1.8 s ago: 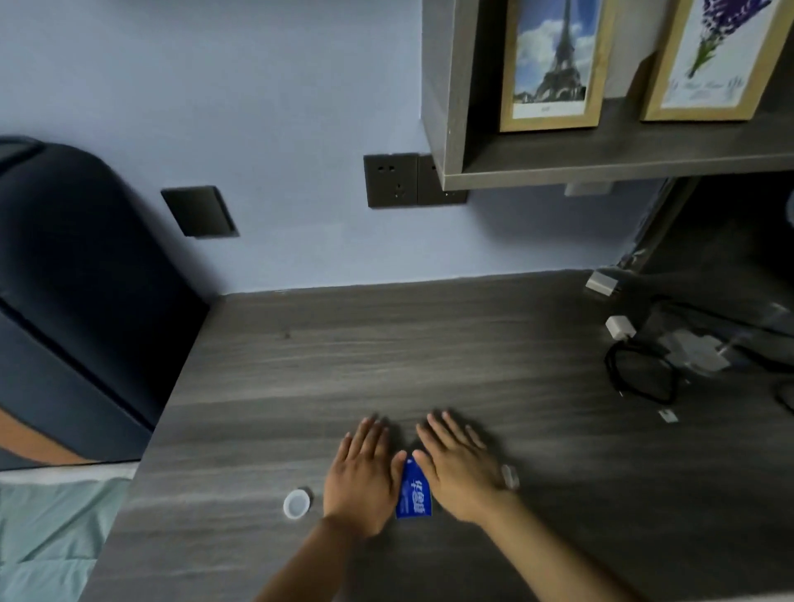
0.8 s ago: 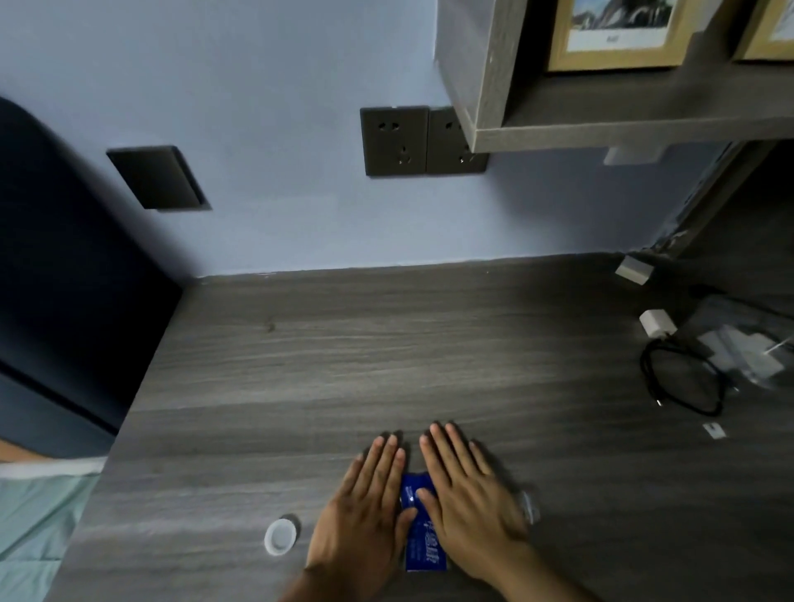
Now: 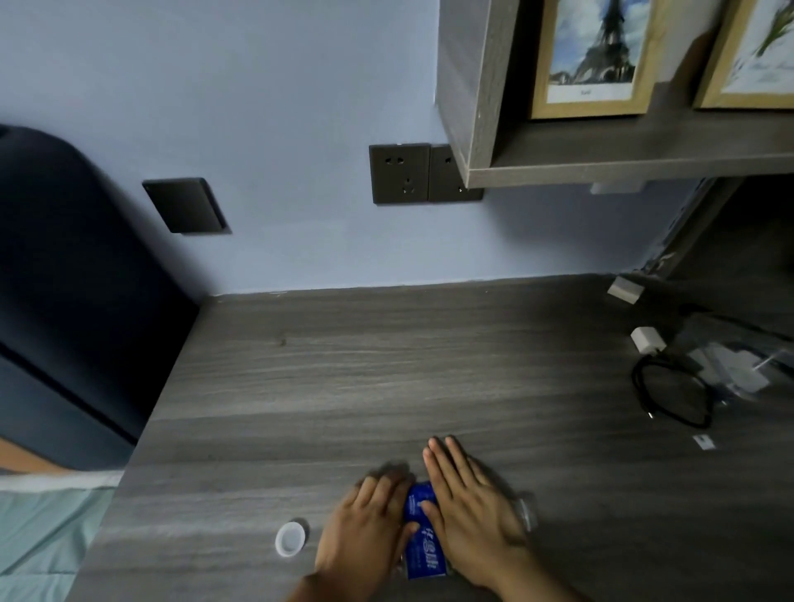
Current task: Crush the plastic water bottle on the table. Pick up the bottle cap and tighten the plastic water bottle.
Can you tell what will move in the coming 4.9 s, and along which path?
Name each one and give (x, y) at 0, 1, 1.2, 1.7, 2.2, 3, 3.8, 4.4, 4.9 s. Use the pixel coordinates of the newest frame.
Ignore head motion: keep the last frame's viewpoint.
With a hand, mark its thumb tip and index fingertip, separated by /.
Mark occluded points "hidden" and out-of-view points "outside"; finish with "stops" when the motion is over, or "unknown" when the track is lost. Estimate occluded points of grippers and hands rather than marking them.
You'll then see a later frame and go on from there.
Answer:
clear plastic water bottle with blue label: (422, 531) (418, 539) (423, 540) (458, 562) (469, 544) (423, 543) outside outside outside
small white bottle cap: (290, 539) (290, 539) (290, 539) (313, 516) (345, 485) (357, 533) (359, 538) (367, 537) (367, 560)
left hand: (424, 526)/(420, 489) (403, 538)/(395, 524) (401, 540)/(389, 539) (309, 535)/(308, 530) (363, 506)/(359, 464) (368, 563)/(378, 507) (358, 565)/(365, 514) (368, 544)/(370, 533) (372, 568)/(379, 568)
right hand: (422, 484)/(432, 442) (433, 473)/(433, 466) (425, 471)/(427, 466) (421, 485)/(425, 491) (411, 494)/(426, 480) (433, 522)/(434, 510) (413, 553)/(434, 537) (419, 551)/(438, 542) (416, 584)/(435, 564)

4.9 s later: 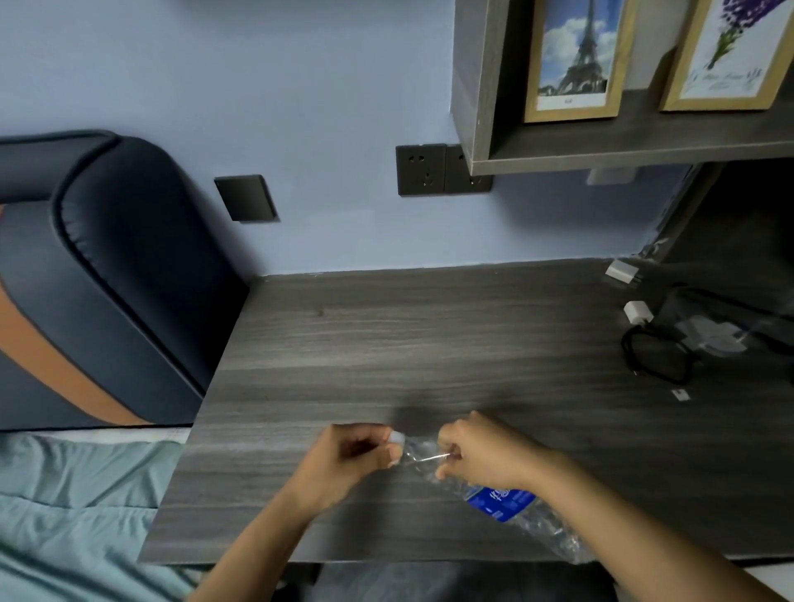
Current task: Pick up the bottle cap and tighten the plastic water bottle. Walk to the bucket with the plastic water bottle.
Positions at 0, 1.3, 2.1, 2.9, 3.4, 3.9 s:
clear plastic water bottle with blue label: (502, 501) outside outside outside outside hidden
small white bottle cap: (396, 441) outside outside outside hidden hidden
left hand: (399, 445)/(404, 448) outside outside outside outside unknown
right hand: (430, 467)/(445, 458) outside outside outside outside unknown

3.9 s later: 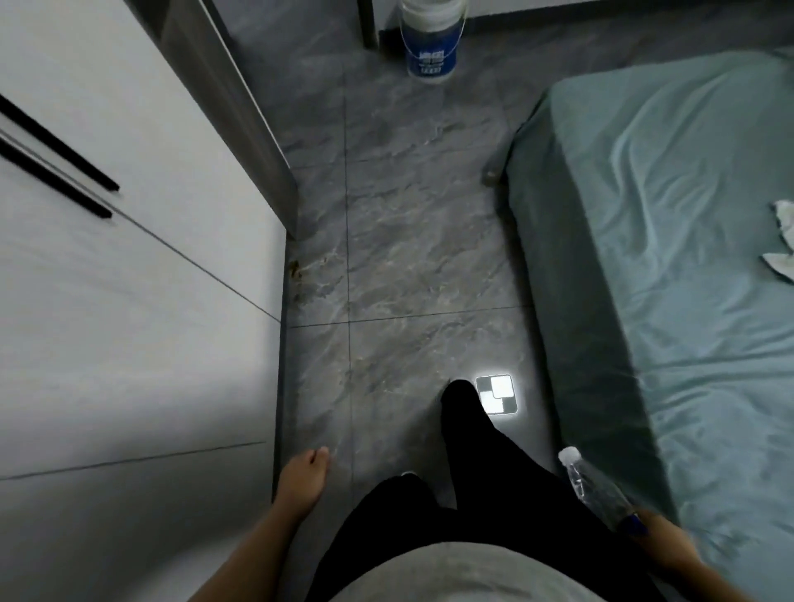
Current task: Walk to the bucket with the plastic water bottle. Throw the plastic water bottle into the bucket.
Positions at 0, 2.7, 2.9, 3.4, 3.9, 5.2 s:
clear plastic water bottle with blue label: (630, 525) outside outside outside outside (427, 66)
small white bottle cap: (568, 456) outside outside outside outside hidden
left hand: (322, 449)/(331, 475) outside outside outside outside outside
right hand: (619, 529)/(619, 526) outside outside outside outside (428, 61)/(431, 65)

